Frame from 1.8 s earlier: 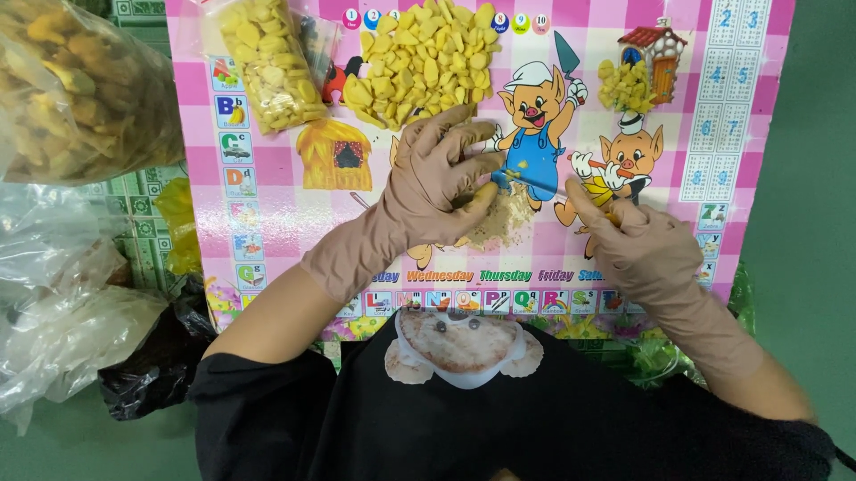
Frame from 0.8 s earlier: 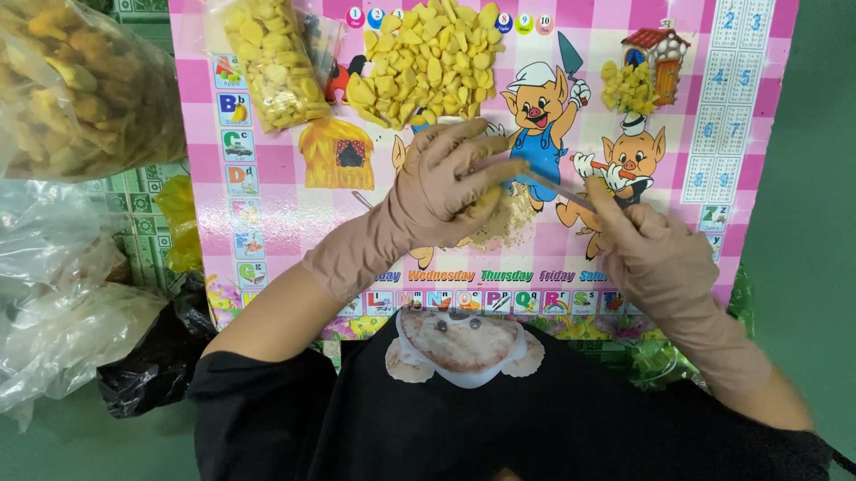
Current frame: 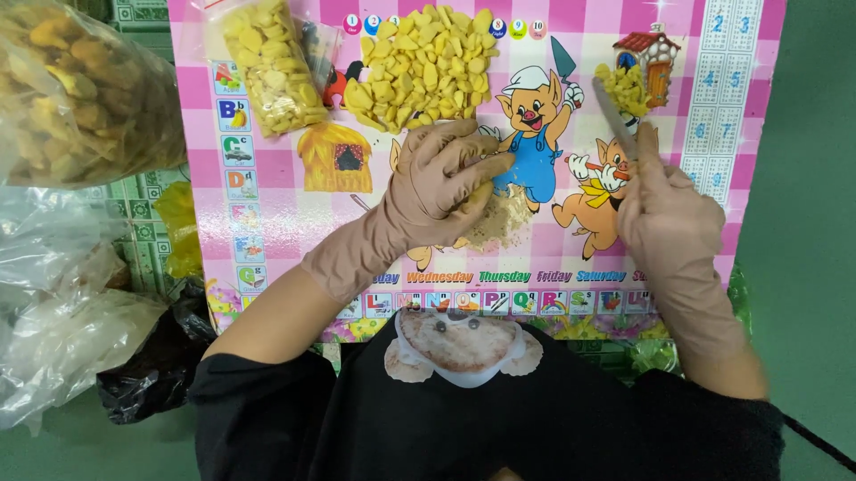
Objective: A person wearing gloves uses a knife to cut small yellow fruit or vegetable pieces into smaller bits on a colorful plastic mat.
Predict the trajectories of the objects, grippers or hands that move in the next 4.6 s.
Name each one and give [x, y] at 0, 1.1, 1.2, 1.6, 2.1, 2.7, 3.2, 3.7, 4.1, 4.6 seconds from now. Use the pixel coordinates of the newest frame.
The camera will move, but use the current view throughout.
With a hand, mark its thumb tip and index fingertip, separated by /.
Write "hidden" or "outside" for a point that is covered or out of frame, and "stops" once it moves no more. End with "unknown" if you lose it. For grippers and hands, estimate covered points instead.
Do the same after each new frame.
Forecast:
knife with yellow-orange handle: [631, 147] [596, 160] [592, 157] [603, 150] [599, 159] [594, 154] [572, 191] [547, 195] stops
left hand: [485, 181]/[508, 156] [426, 103]/[428, 74] [425, 97]/[423, 76] [423, 92]/[412, 77] [424, 97]/[408, 78] [485, 194]/[511, 172] [460, 187]/[509, 151] [506, 181]/[512, 158] [488, 192]/[513, 176] [493, 190]/[505, 179]
right hand: [636, 171]/[649, 125] [618, 171]/[602, 138] [612, 170]/[600, 136] [620, 168]/[616, 133] [617, 175]/[612, 138] [619, 173]/[610, 136] [589, 185]/[563, 171] [570, 194]/[547, 180] stops

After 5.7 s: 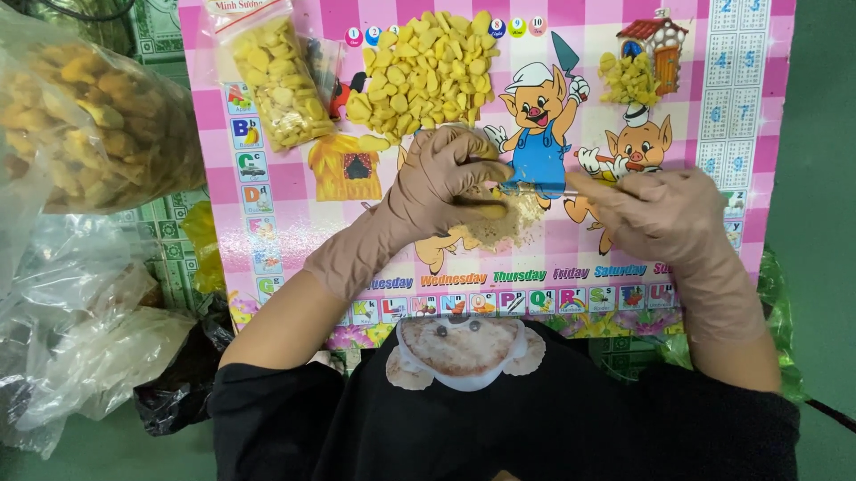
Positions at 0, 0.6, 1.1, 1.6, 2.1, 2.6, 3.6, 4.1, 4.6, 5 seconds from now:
knife with yellow-orange handle: [572, 192] [558, 191] [560, 198] [571, 190] [560, 192] [553, 193] [579, 189] [552, 198] [557, 192] [594, 159]
left hand: [505, 213]/[508, 174] [504, 215]/[513, 169] [508, 230]/[522, 161] [505, 225]/[511, 176] [509, 225]/[513, 165] [510, 217]/[515, 162] [511, 230]/[513, 169] [514, 235]/[517, 164] [501, 208]/[501, 179] [477, 173]/[492, 153]
right hand: [595, 178]/[575, 173] [581, 184]/[558, 174] [580, 191]/[561, 184] [595, 175]/[571, 172] [581, 177]/[559, 171] [591, 181]/[552, 175] [603, 173]/[579, 167] [578, 187]/[547, 181] [574, 184]/[555, 169] [627, 158]/[603, 140]

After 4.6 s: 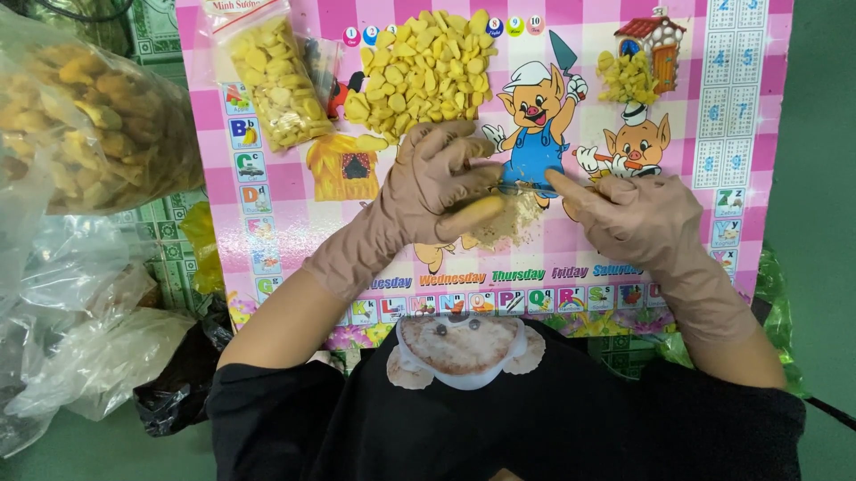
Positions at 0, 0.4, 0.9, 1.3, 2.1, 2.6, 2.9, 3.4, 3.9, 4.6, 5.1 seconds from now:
knife with yellow-orange handle: [556, 191] [594, 157] [625, 133] [627, 137] [581, 164] [586, 159] [566, 179] [544, 188] [542, 187] [558, 183] [578, 183]
left hand: [499, 207]/[499, 178] [475, 172]/[490, 152] [465, 153]/[478, 137] [419, 92]/[420, 69] [403, 92]/[397, 75] [517, 209]/[531, 168] [469, 145]/[475, 114] [493, 170]/[497, 147] [495, 173]/[484, 164] [498, 190]/[502, 170] [509, 225]/[498, 158]
right hand: [574, 182]/[554, 167] [627, 156]/[603, 138] [643, 149]/[646, 109] [645, 147]/[645, 113] [601, 169]/[587, 140] [612, 171]/[592, 136] [589, 172]/[566, 156] [572, 183]/[542, 176] [566, 187]/[540, 172] [579, 179]/[558, 162] [604, 191]/[585, 166]

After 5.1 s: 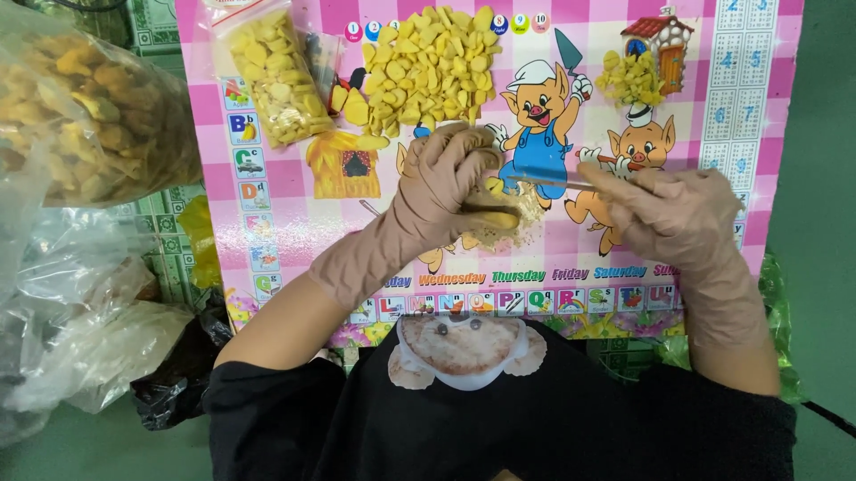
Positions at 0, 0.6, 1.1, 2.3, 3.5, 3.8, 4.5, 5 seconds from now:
knife with yellow-orange handle: [583, 184] [566, 191] [575, 192] [576, 192] [581, 152] stops
left hand: [513, 225]/[503, 158] [512, 221]/[483, 169] [513, 225]/[486, 173] [510, 223]/[483, 169] [478, 198]/[479, 186] [475, 189]/[481, 183] [497, 188]/[469, 153] [495, 190]/[478, 156]
right hand: [609, 193]/[591, 167] [582, 186]/[569, 166] [604, 190]/[580, 175] [610, 180]/[581, 174] [576, 132]/[550, 137] [578, 132]/[555, 140] [576, 144]/[560, 144] [570, 148]/[557, 146]

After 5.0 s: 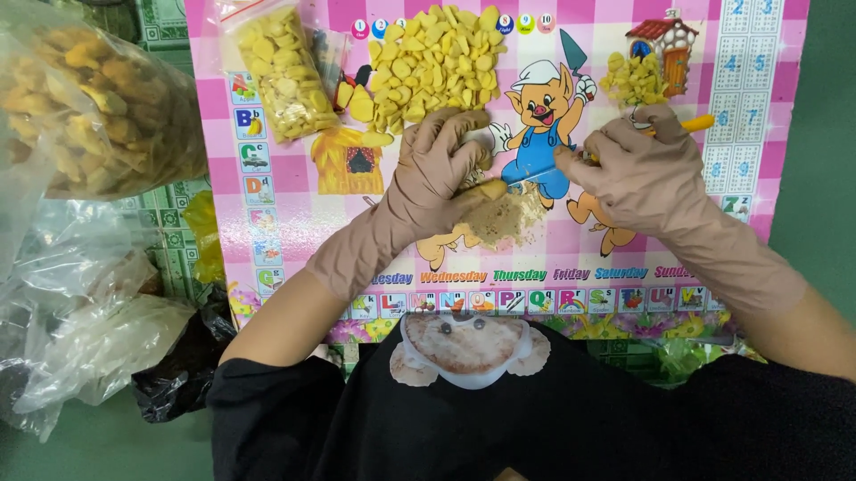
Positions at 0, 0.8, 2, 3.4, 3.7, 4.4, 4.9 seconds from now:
knife with yellow-orange handle: [588, 159] [596, 158] [594, 164] [602, 171] [616, 190] [536, 204] [614, 132]
left hand: [502, 190]/[486, 156] [502, 202]/[503, 174] [509, 206]/[507, 167] [505, 196]/[500, 176] [511, 213]/[506, 171] [509, 231]/[507, 158] [497, 190]/[488, 145]
right hand: [577, 150]/[564, 148] [598, 142]/[566, 137] [592, 169]/[578, 152] [591, 166]/[571, 142] [612, 173]/[584, 159] [552, 221]/[527, 190] [664, 155]/[657, 122]

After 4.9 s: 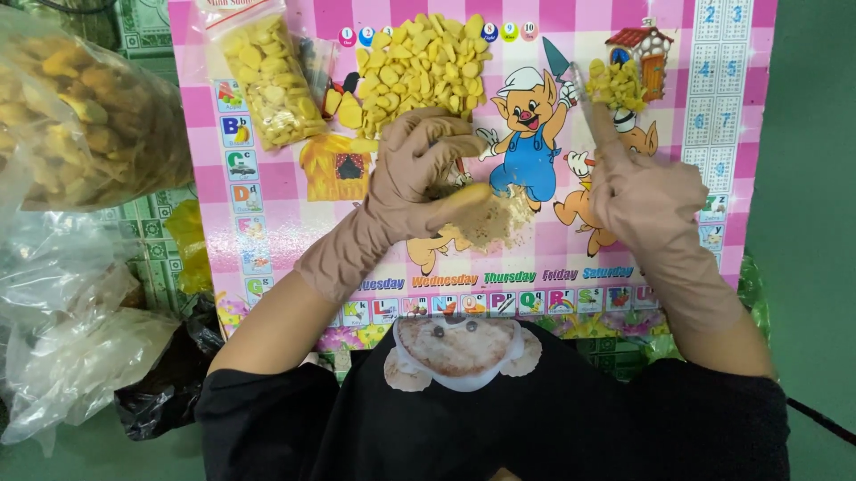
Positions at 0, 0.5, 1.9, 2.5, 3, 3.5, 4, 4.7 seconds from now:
knife with yellow-orange handle: [598, 136] [594, 123] [551, 176] [551, 176] [551, 176] [551, 176] [551, 176] [623, 131]
left hand: [489, 193]/[480, 148] [436, 121]/[431, 103] [444, 115]/[459, 78] [449, 108]/[431, 102] [448, 104]/[437, 98] [440, 103]/[437, 89] [399, 146]/[381, 130] [347, 225]/[325, 217]
right hand: [647, 158]/[639, 126] [602, 136]/[598, 86] [770, 285]/[748, 295] [749, 274]/[739, 289] [722, 243]/[722, 247] [743, 358]/[751, 349] [664, 330]/[666, 280] [573, 296]/[621, 241]

